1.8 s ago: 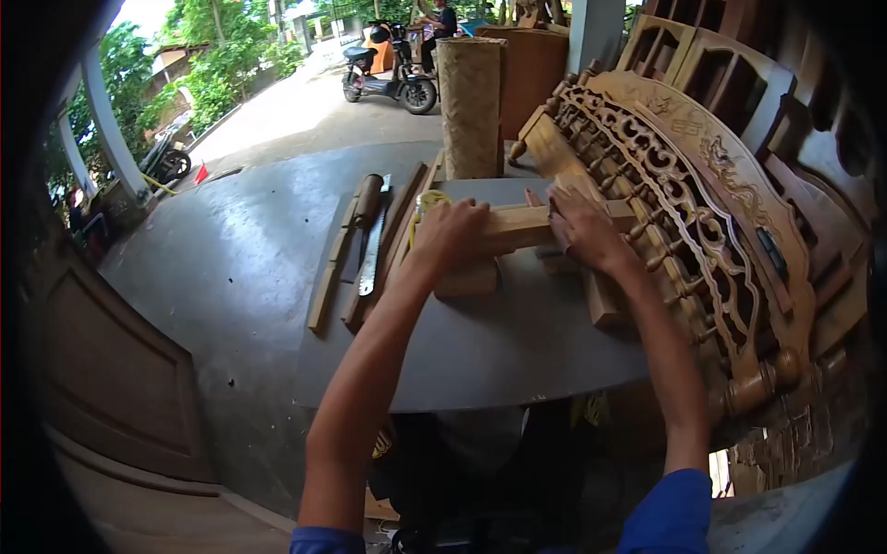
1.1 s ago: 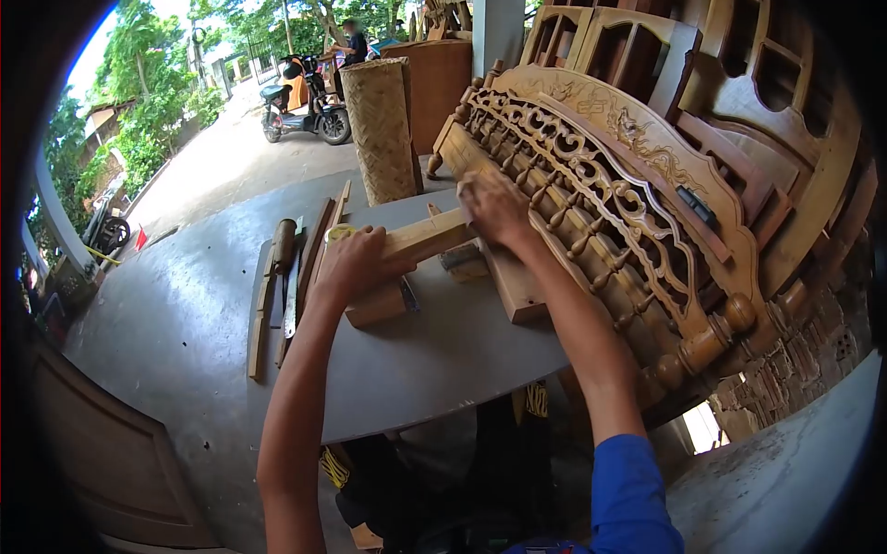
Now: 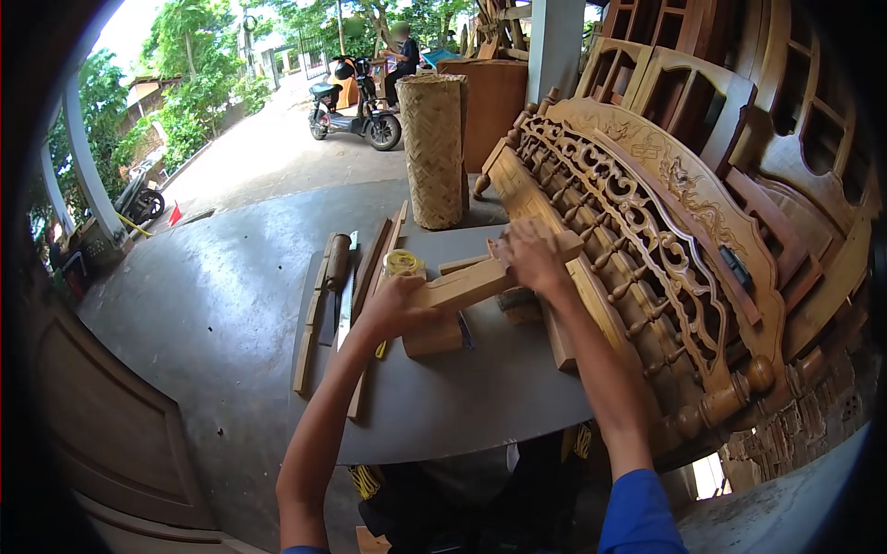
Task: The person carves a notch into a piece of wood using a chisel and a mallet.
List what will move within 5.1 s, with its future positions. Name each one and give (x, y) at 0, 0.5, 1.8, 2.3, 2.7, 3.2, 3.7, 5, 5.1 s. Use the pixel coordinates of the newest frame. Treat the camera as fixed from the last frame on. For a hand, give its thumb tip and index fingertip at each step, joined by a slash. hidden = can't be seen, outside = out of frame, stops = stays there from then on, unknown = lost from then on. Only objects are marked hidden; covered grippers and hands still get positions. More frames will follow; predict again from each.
reddish-brown sandpaper roll: (500, 252) hidden (337, 306) (337, 332) (321, 335) stops
wooden-handled paintbrush: (516, 298) (516, 298) (516, 298) (493, 247) (523, 216) (502, 237) (516, 218) (425, 230) (415, 239)
left hand: (440, 315)/(423, 300) (440, 311)/(422, 297) (324, 301)/(332, 282) (320, 295)/(319, 294) (414, 312)/(403, 271) (429, 319)/(416, 288) (427, 320)/(414, 292) (429, 317)/(420, 294) (433, 320)/(425, 298)
right hand: (499, 243)/(511, 223) (453, 272)/(455, 247) (480, 224)/(487, 212) (468, 228)/(479, 231) (502, 206)/(503, 209) (509, 248)/(505, 232) (503, 223)/(505, 218) (411, 237)/(416, 235) (402, 244)/(407, 243)

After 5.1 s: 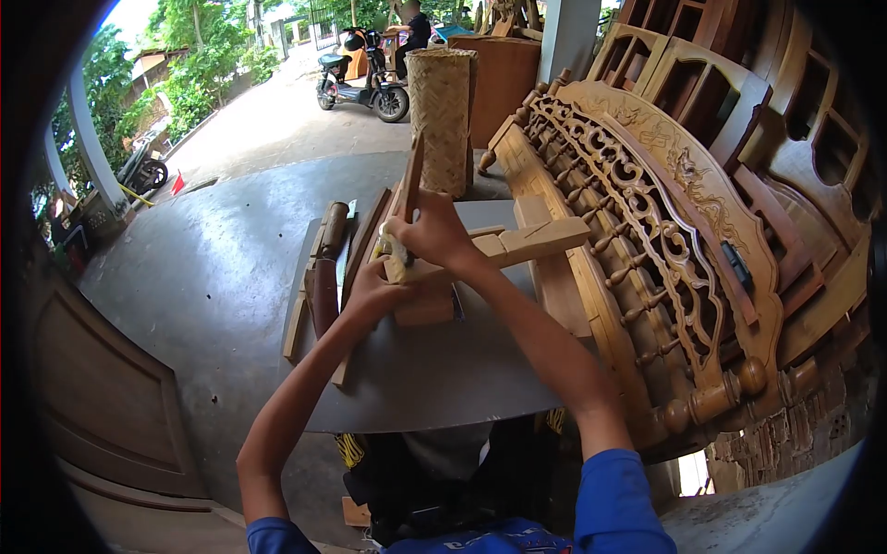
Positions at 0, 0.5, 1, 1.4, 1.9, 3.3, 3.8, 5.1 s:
wooden-handled paintbrush: (407, 208) (444, 196) (417, 208) (399, 219) (448, 179) (422, 227) (476, 203) (551, 247)
left hand: (424, 291)/(417, 268) (424, 290)/(414, 265) (423, 291)/(412, 268) (423, 287)/(414, 265) (425, 292)/(415, 263) (419, 294)/(415, 267) (424, 283)/(412, 255) (467, 246)/(466, 233)
right hand: (395, 213)/(401, 212) (444, 214)/(448, 208) (392, 227)/(433, 228) (376, 230)/(395, 228) (430, 191)/(435, 188) (400, 246)/(401, 239) (458, 211)/(459, 209) (531, 247)/(536, 247)

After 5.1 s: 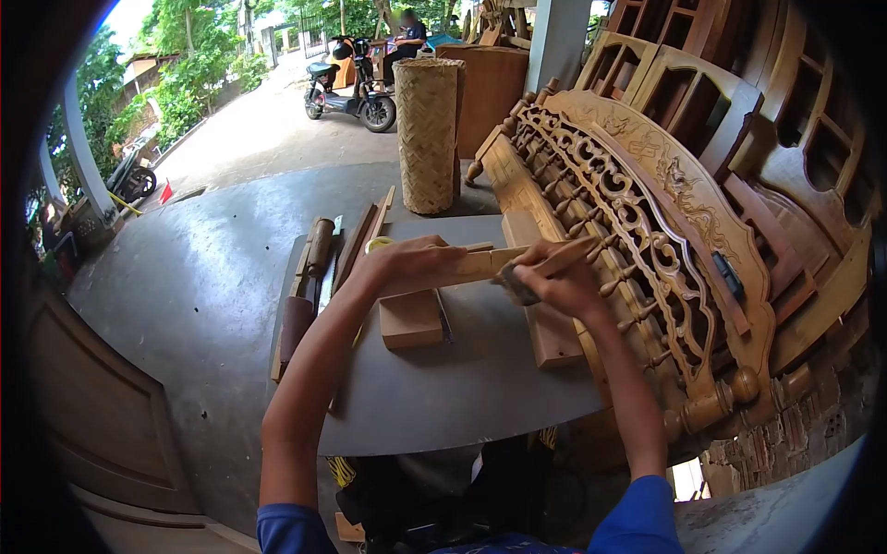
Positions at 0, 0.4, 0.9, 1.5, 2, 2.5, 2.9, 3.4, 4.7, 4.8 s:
wooden-handled paintbrush: (542, 269) (537, 268) (540, 269) (574, 267) (505, 267) (446, 283) (431, 322) (499, 304) (496, 307) (563, 274)
left hand: (455, 267)/(454, 252) (462, 244)/(440, 263) (472, 251)/(447, 271) (469, 254)/(448, 266) (452, 262)/(455, 268) (439, 263)/(452, 264) (478, 274)/(449, 276) (469, 253)/(443, 266) (466, 250)/(454, 267) (466, 252)/(454, 268)
right hand: (521, 268)/(526, 268) (511, 267)/(511, 258) (520, 272)/(515, 260) (556, 278)/(550, 268) (490, 272)/(486, 263) (436, 298)/(418, 282) (409, 339)/(399, 329) (476, 310)/(466, 303) (483, 314)/(472, 309) (539, 266)/(529, 260)

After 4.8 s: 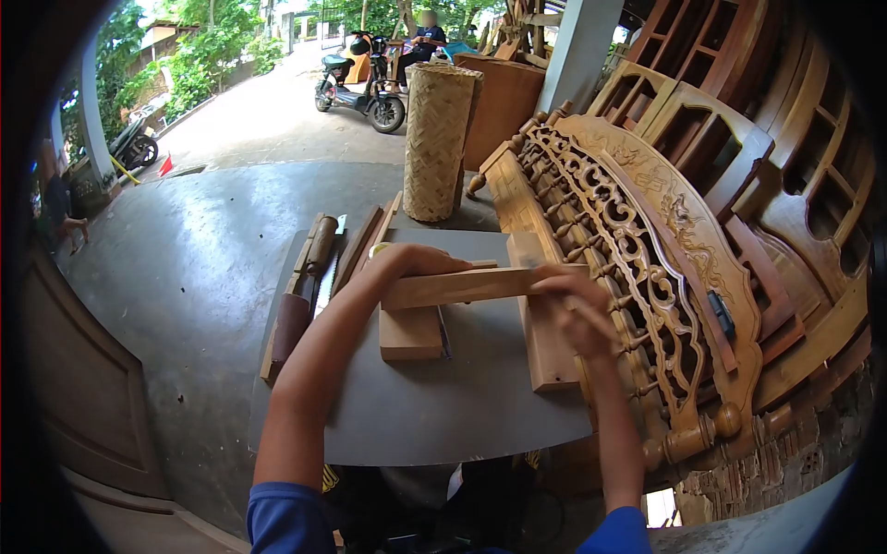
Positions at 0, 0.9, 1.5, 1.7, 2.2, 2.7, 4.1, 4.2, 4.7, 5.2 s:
notched light wooden beam: (485, 284) (486, 291) (492, 298) (492, 299) (456, 185) (439, 188) (489, 290) (491, 300) (488, 305) (487, 323)
wooden-handled paintbrush: (572, 303) (530, 296) (622, 309) (615, 317) (591, 257) (495, 301) (549, 349) (550, 350) (548, 355) (553, 360)
left hand: (473, 268)/(457, 283) (474, 269)/(451, 275) (496, 319)/(491, 278) (531, 319)/(518, 279) (431, 161)/(466, 174) (377, 126)/(462, 158) (509, 280)/(494, 285) (511, 287)/(496, 290) (476, 335)/(463, 303) (489, 322)/(471, 302)
right hand: (550, 293)/(541, 286) (516, 298)/(514, 292) (603, 302)/(605, 296) (602, 312)/(605, 304) (585, 268)/(592, 244) (476, 298)/(456, 294) (544, 346)/(544, 339) (544, 347)/(546, 340) (541, 353)/(543, 342) (548, 357)/(550, 348)

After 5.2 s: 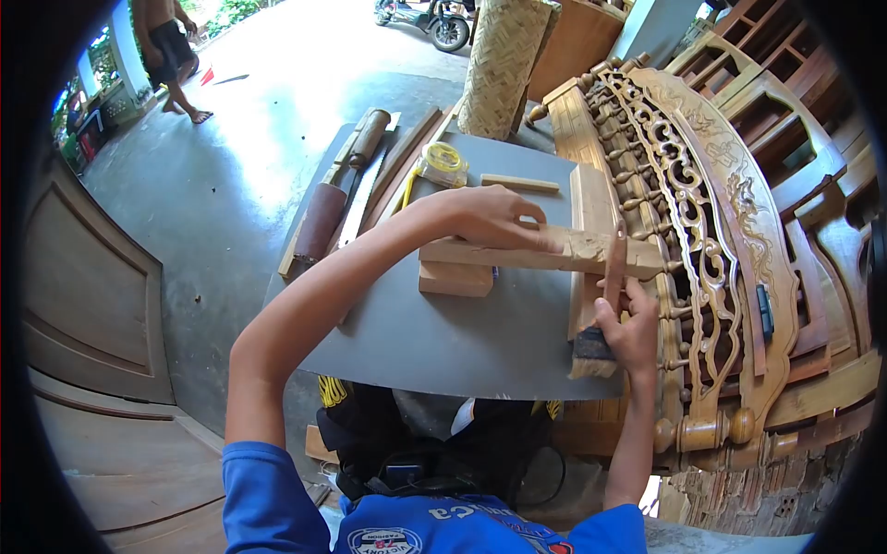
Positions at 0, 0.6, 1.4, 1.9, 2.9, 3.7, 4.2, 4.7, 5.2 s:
reddish-brown sandpaper roll: (319, 222) (310, 197) (399, 174) stops
wooden-handled paintbrush: (607, 305) (563, 182) (540, 206) (535, 195) stops
chisel with thick wooden handle: (360, 157) (360, 157) (355, 161) (459, 115) (579, 207) (564, 249) (558, 209) (554, 207) (567, 235)
left hand: (552, 245)/(530, 220) (329, 192)/(302, 159) (375, 143)/(352, 145) (485, 68)/(496, 95) (434, 262)/(426, 216) (426, 259)/(430, 218) stops
right hand: (604, 300)/(607, 291) (553, 177)/(569, 168) (538, 217)/(549, 214) (603, 124)/(575, 107) (639, 209)/(647, 180) (615, 287)/(639, 264) (620, 226)/(640, 193) (619, 218)/(636, 183) (630, 255)/(648, 237)

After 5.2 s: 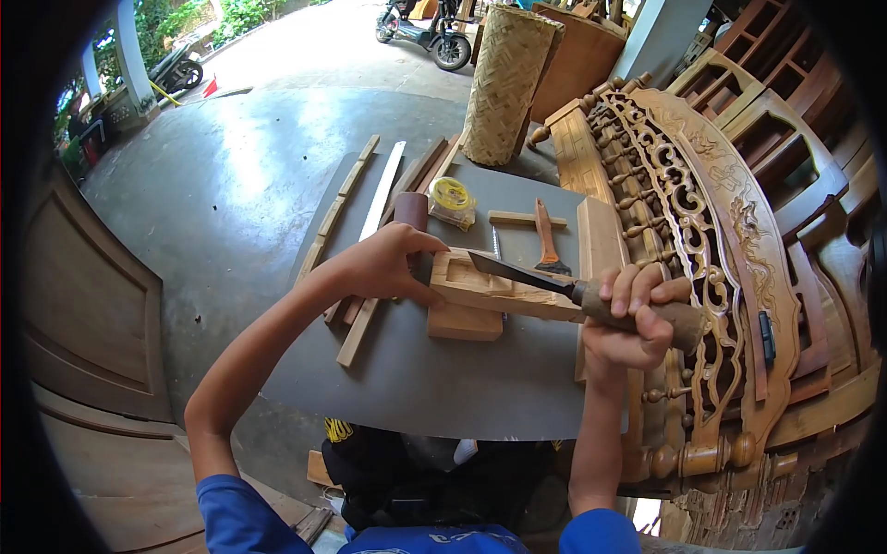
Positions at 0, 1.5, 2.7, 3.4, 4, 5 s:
notched light wooden beam: (535, 295) (552, 297) (539, 299) (552, 295) (545, 290) (539, 425)
chisel with thick wooden handle: (582, 294) (509, 204) (386, 187) (302, 109) (326, 265) (461, 287)
left hand: (434, 306)/(443, 260) (443, 321)/(448, 270) (442, 315)/(437, 263) (387, 150)/(392, 80) (360, 312)/(353, 263) (462, 336)/(464, 281)
right hand: (644, 315)/(662, 294) (432, 202)/(493, 96) (299, 192)/(291, 113) (653, 350)/(671, 314) (542, 329)/(543, 275) (531, 454)/(534, 406)

